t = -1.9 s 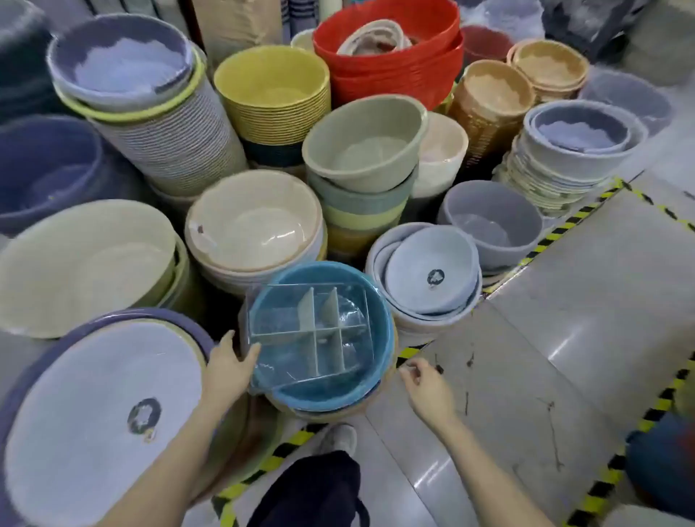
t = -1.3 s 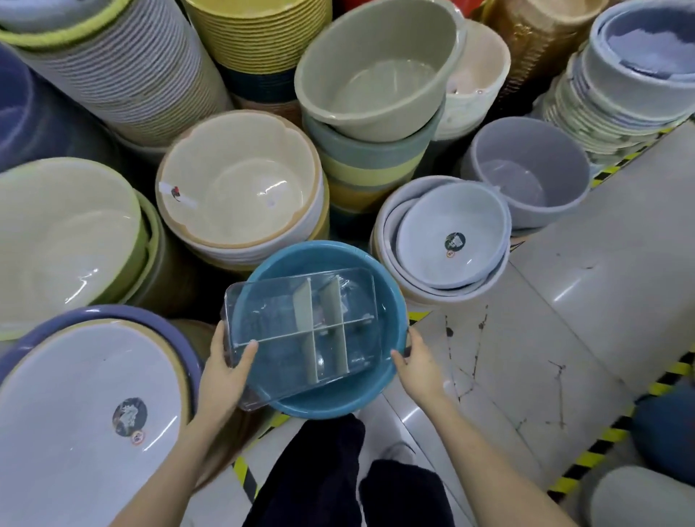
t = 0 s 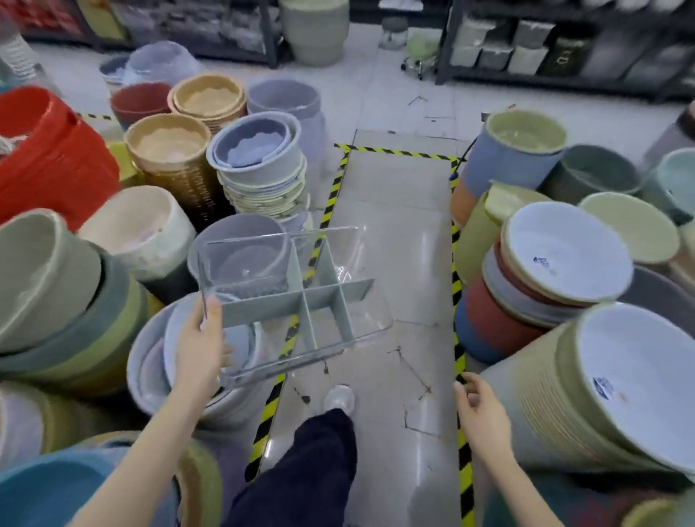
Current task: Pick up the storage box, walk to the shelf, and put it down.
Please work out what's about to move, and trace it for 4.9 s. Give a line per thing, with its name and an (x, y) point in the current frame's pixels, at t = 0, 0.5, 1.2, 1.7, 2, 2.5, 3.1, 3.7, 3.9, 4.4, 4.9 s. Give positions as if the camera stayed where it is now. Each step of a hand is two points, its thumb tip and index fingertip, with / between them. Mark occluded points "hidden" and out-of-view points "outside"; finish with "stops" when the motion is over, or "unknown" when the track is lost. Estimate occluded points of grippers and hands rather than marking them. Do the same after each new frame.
clear storage box with dividers: (293, 302) (355, 170) (408, 57) (396, 22) outside outside outside outside outside outside outside
left hand: (214, 294)/(218, 295) (316, 144)/(306, 163) (384, 41)/(383, 54) (377, 6)/(372, 17) outside outside outside outside outside outside outside
right hand: (455, 381)/(460, 375) (472, 200)/(474, 204) (469, 67)/(469, 73) (447, 22)/(447, 26) (456, 5)/(456, 7) outside outside outside outside outside outside

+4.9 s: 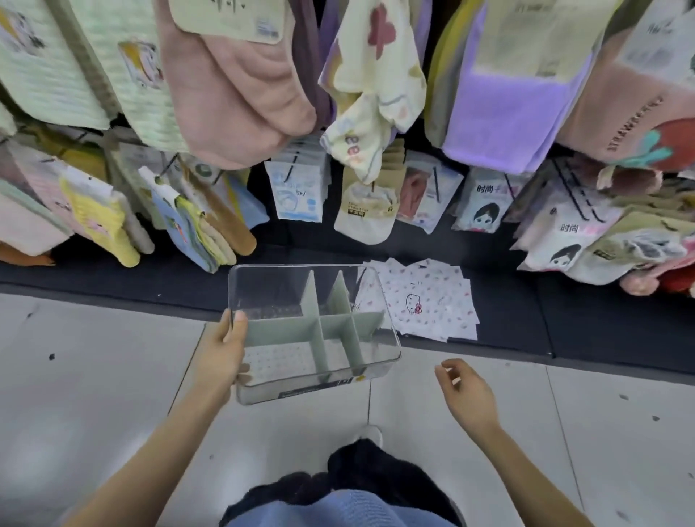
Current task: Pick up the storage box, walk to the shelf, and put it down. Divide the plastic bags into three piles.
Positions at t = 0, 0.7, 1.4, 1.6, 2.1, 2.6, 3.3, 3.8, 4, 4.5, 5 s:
clear storage box with dividers: (313, 331) (378, 278) (405, 316) (396, 323) (405, 310) (427, 307) (484, 302) (507, 298) stops
small Hello Kitty plastic bag: hidden hidden hidden hidden hidden hidden (417, 309) (417, 309) (417, 309) (420, 312) (432, 321)
left hand: (240, 309)/(237, 308) (346, 225)/(331, 230) (385, 288)/(374, 298) (377, 300)/(367, 310) (385, 298)/(380, 304) (404, 300)/(400, 300) (435, 310)/(431, 301) (445, 312)/(438, 296) (441, 315)/(433, 298) (437, 311)/(427, 300) (421, 306)/(415, 296)
right hand: (438, 369)/(441, 370) (473, 288)/(474, 294) (511, 316)/(510, 319) (484, 320)/(484, 322) (450, 315)/(449, 310) (473, 330)/(471, 319) (513, 329)/(515, 324) (521, 322)/(526, 320) (524, 320)/(527, 321) (433, 313)/(440, 315) (456, 309)/(455, 305)

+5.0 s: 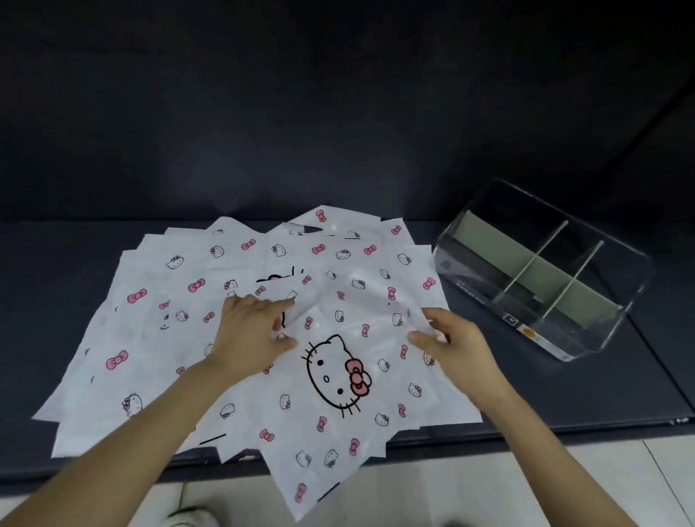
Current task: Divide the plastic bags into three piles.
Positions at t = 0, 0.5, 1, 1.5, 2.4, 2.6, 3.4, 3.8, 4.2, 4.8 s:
small Hello Kitty plastic bag: (339, 380) (173, 379) outside outside outside outside outside hidden hidden hidden
small Hello Kitty plastic bag: hidden hidden hidden (249, 347) (173, 362) (108, 353) outside outside outside outside
large Hello Kitty plastic bag: hidden hidden hidden hidden (301, 328) (301, 328) (301, 328) (301, 328) (234, 347) (205, 351)
left hand: (302, 337)/(291, 307) (97, 330)/(105, 333) (41, 367)/(35, 341) outside (87, 336)/(94, 328) outside/(15, 338) outside outside (38, 359)/(26, 355) outside
right hand: (408, 333)/(403, 319) (273, 307)/(287, 324) (98, 308)/(121, 278) (189, 374)/(222, 338) (233, 330)/(234, 318) (203, 310)/(212, 304) (154, 347)/(192, 316) (157, 325)/(182, 314) (93, 304)/(105, 286) (212, 285)/(223, 282)

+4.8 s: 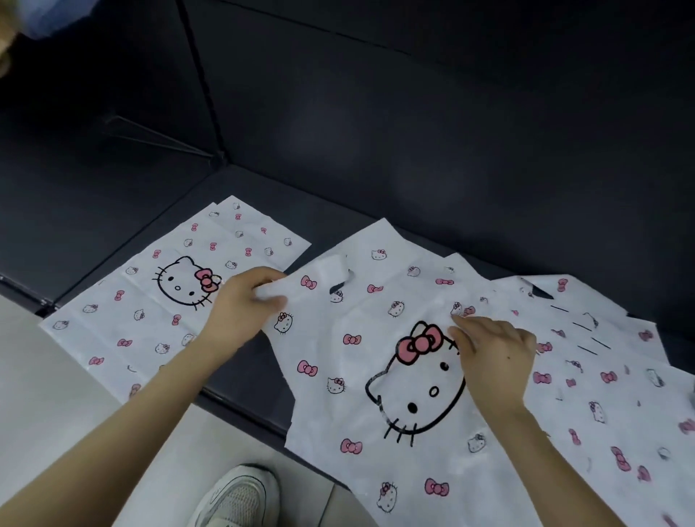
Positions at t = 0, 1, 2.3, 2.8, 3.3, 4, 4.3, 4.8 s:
large Hello Kitty plastic bag: (418, 380) outside outside stops
small Hello Kitty plastic bag: hidden (545, 435) (539, 441) (533, 439) (379, 346) (177, 306) (165, 286) (170, 292)
left hand: (282, 297)/(295, 284) outside (469, 427)/(424, 395) (526, 355)/(506, 311) (400, 245)/(380, 263) (92, 302)/(65, 295) (229, 317)/(218, 307) (286, 322)/(283, 328)
right hand: (457, 323)/(455, 319) outside (584, 476)/(569, 454) (593, 362)/(614, 289) (427, 303)/(425, 269) (270, 221)/(269, 230) (252, 197)/(254, 196) (407, 354)/(431, 348)

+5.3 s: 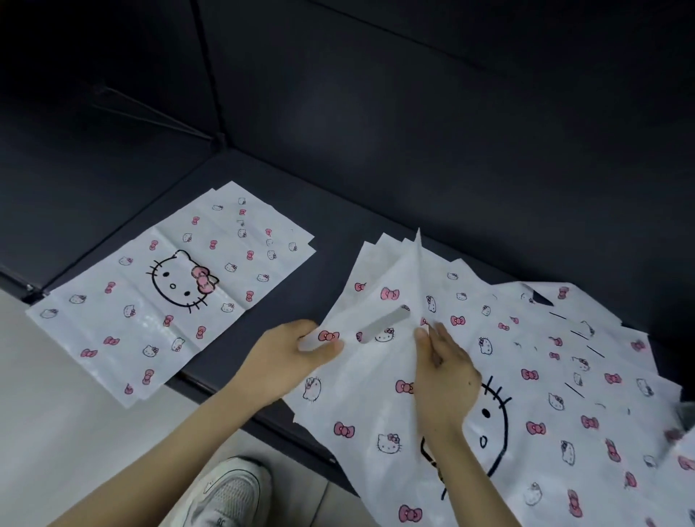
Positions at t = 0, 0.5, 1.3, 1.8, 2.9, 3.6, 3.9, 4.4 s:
large Hello Kitty plastic bag: (445, 424) (410, 427) outside outside outside stops
small Hello Kitty plastic bag: hidden hidden (463, 379) (463, 379) (491, 401) (548, 413) (320, 309) (180, 284)
left hand: (341, 337)/(318, 356) (320, 306)/(326, 299) outside (684, 467)/(683, 469) (467, 405)/(432, 391) (500, 323)/(489, 320) (278, 242)/(272, 228) (192, 239)/(173, 209)
right hand: (419, 331)/(419, 327) (433, 334)/(458, 323) outside outside (556, 412)/(560, 388) (624, 325)/(637, 252) (433, 285)/(433, 281) (292, 251)/(289, 255)

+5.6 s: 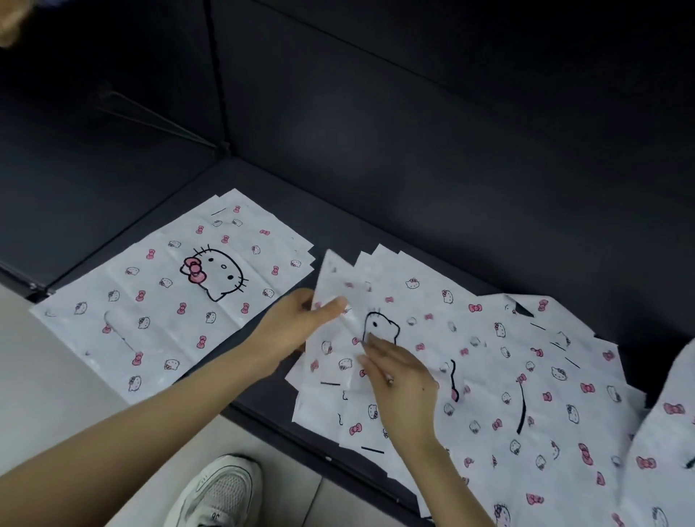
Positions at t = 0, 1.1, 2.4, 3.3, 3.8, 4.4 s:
small Hello Kitty plastic bag: (375, 337) (177, 287) (213, 300) hidden hidden hidden
small Hello Kitty plastic bag: hidden (430, 386) (465, 389) (186, 281) (190, 279) (197, 286)
large Hello Kitty plastic bag: hidden hidden hidden (479, 397) (479, 397) (503, 430)
left hand: (345, 299)/(335, 307) (111, 316)/(46, 287) (380, 346)/(364, 327) (108, 279)/(68, 254) (239, 305)/(227, 276) (359, 352)/(331, 356)
right hand: (359, 352)/(358, 341) (294, 315)/(304, 305) (530, 424)/(530, 411) (284, 264)/(280, 245) (351, 306)/(356, 293) (450, 402)/(440, 411)

